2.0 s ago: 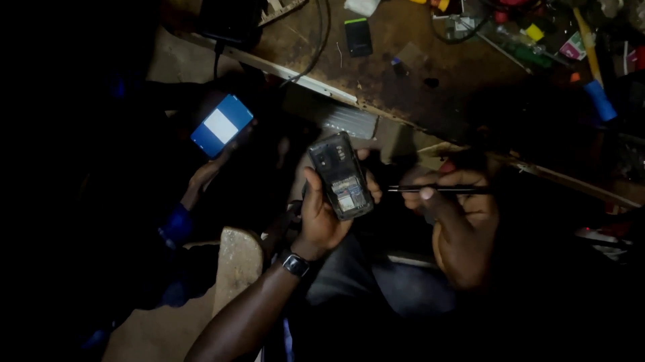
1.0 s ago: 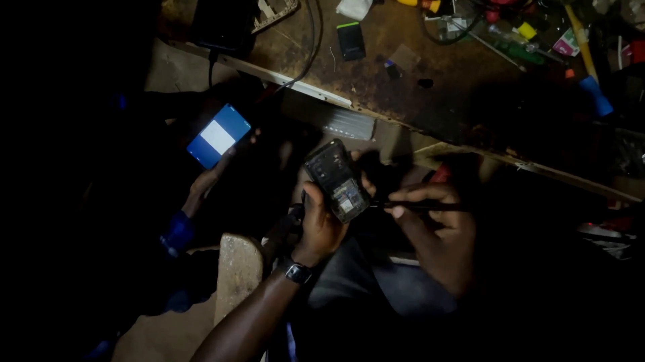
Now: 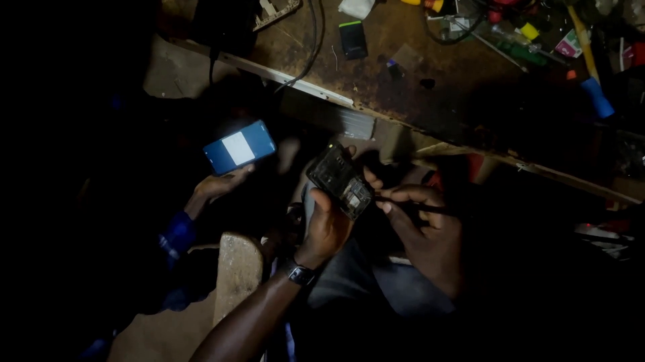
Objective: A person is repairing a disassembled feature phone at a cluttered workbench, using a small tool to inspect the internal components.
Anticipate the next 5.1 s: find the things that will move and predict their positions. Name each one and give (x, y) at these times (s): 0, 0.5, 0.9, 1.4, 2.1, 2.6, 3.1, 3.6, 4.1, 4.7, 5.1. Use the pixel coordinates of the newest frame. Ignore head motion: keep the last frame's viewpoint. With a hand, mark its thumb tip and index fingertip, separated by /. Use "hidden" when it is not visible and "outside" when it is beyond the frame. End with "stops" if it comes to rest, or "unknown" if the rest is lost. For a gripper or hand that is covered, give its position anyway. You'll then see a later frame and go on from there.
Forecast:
left hand: (309, 192)/(349, 149) (312, 192)/(352, 153) (309, 193)/(355, 152) (309, 193)/(355, 153) (307, 193)/(361, 156) (303, 191)/(358, 154) (305, 192)/(363, 158) stops

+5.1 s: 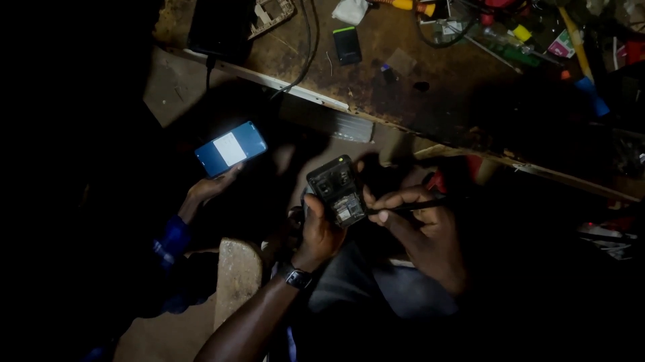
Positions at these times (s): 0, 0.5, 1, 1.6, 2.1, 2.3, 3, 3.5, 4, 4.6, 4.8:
black feature phone with open back: (337, 191) (338, 191) (339, 192) (338, 192) (338, 191) (338, 191) (333, 189) (277, 250) outside outside outside
black tweezers: (411, 206) (412, 207) (411, 204) (412, 205) (412, 207) (411, 205) (408, 203) (378, 270) outside outside (256, 351)
left hand: (303, 197)/(360, 164) (305, 195)/(359, 163) (304, 195)/(360, 162) (306, 196)/(359, 162) (306, 195)/(358, 163) (308, 194)/(358, 162) (298, 192)/(353, 159) (235, 259)/(301, 209) outside/(140, 355) outside outside/(139, 361)
right hand: (378, 211)/(384, 206) (380, 212)/(385, 207) (383, 211)/(388, 207) (383, 209)/(388, 205) (380, 210)/(386, 205) (381, 210)/(387, 205) (377, 207)/(383, 200) (348, 283)/(351, 270) outside outside outside/(231, 358)

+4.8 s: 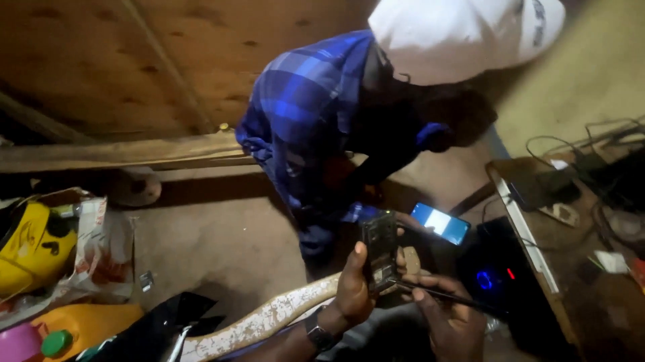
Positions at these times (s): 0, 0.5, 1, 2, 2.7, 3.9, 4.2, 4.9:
black feature phone with open back: (381, 252) (452, 265) (522, 296) (519, 295) (516, 296) stops
black tweezers: (445, 295) (557, 351) outside (554, 360) outside (543, 355) stops
left hand: (359, 244)/(397, 231) (424, 248)/(481, 255) (504, 268)/(550, 307) (500, 273)/(541, 309) (495, 276)/(536, 310) (497, 279)/(534, 309) stops
right hand: (417, 292)/(423, 282) (517, 332)/(524, 321) outside/(568, 356) (538, 338)/(541, 337) (540, 338)/(540, 338) (526, 336)/(528, 331) (523, 336)/(528, 333) (531, 336)/(524, 333)

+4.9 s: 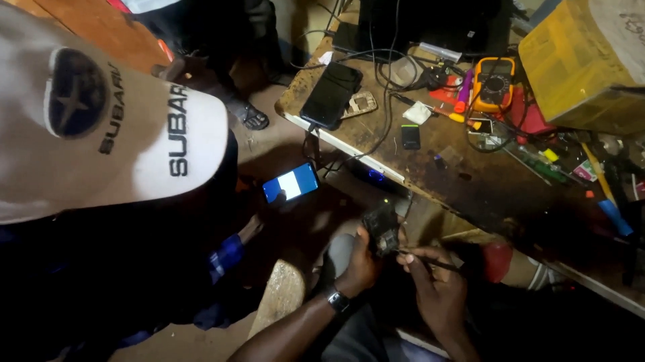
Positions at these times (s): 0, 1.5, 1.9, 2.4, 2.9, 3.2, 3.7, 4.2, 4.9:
black feature phone with open back: (383, 230) (377, 224) (381, 223) (383, 224) (383, 222) (381, 221) (377, 220) (377, 216) (374, 216)
black tweezers: (430, 260) (433, 262) (436, 252) (452, 238) (454, 199) (454, 179) (455, 149) hidden hidden
left hand: (358, 230)/(402, 223) (353, 217)/(398, 215) (356, 215)/(401, 216) (359, 215)/(403, 217) (359, 214)/(405, 216) (356, 211)/(402, 215) (352, 211)/(399, 212) (352, 208)/(398, 208) (348, 208)/(396, 209)
right hand: (411, 255)/(407, 253) (413, 259)/(411, 253) (416, 266)/(413, 255) (426, 270)/(428, 253) (460, 178)/(465, 167) (460, 171)/(461, 163) (419, 166)/(417, 151) (419, 153)/(419, 159) (427, 142)/(423, 140)

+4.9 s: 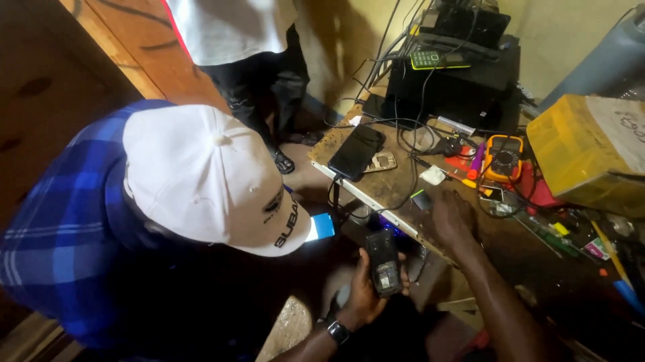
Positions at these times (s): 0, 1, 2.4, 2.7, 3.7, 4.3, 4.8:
black feature phone with open back: (384, 262) (391, 270) (411, 292) (406, 285) (410, 276) stops
black battery with green stripe: (421, 200) (462, 226) (418, 302) (430, 293) (429, 284) (419, 293) (411, 296)
left hand: (360, 251)/(405, 259) (369, 256)/(413, 270) (391, 274)/(425, 301) (391, 270)/(425, 288) (386, 264)/(419, 265) (381, 265)/(413, 262) (398, 271)/(418, 266)
right hand: (438, 201)/(435, 199) (451, 236)/(457, 210) (423, 306)/(412, 290) (430, 299)/(428, 283) (427, 292)/(428, 275) (421, 296)/(415, 280) (416, 304)/(408, 285)

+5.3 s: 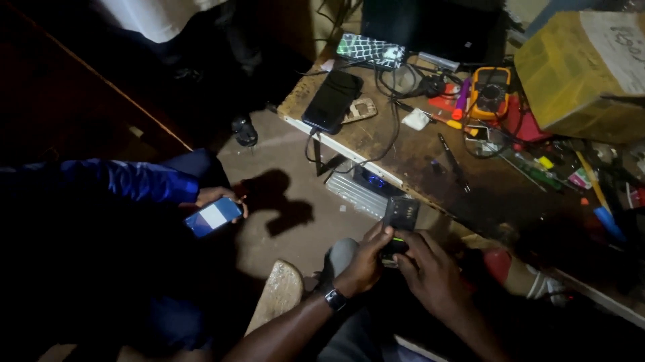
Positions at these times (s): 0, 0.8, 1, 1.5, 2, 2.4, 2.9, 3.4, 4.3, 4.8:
black feature phone with open back: (398, 229) (366, 227) (357, 235) (398, 212) (392, 214) (393, 216) (394, 218) (394, 216) (397, 219) (400, 223)
black battery with green stripe: (396, 245) (371, 242) (359, 252) (400, 231) (391, 230) (393, 230) (392, 231) (390, 228) (394, 231) (398, 237)
left hand: (390, 229)/(406, 212) (363, 231)/(370, 215) (355, 236)/(359, 232) (398, 216)/(403, 197) (390, 213)/(400, 199) (388, 212)/(400, 203) (387, 213)/(399, 209) (388, 222)/(400, 210) (392, 221)/(402, 210) (391, 219)/(407, 215)
right hand: (399, 258)/(395, 233) (372, 259)/(365, 230) (362, 264)/(356, 237) (402, 248)/(404, 218) (395, 242)/(396, 215) (396, 245)/(401, 223) (395, 245)/(398, 217) (395, 246)/(398, 217) (401, 248)/(404, 224) (403, 249)/(412, 234)

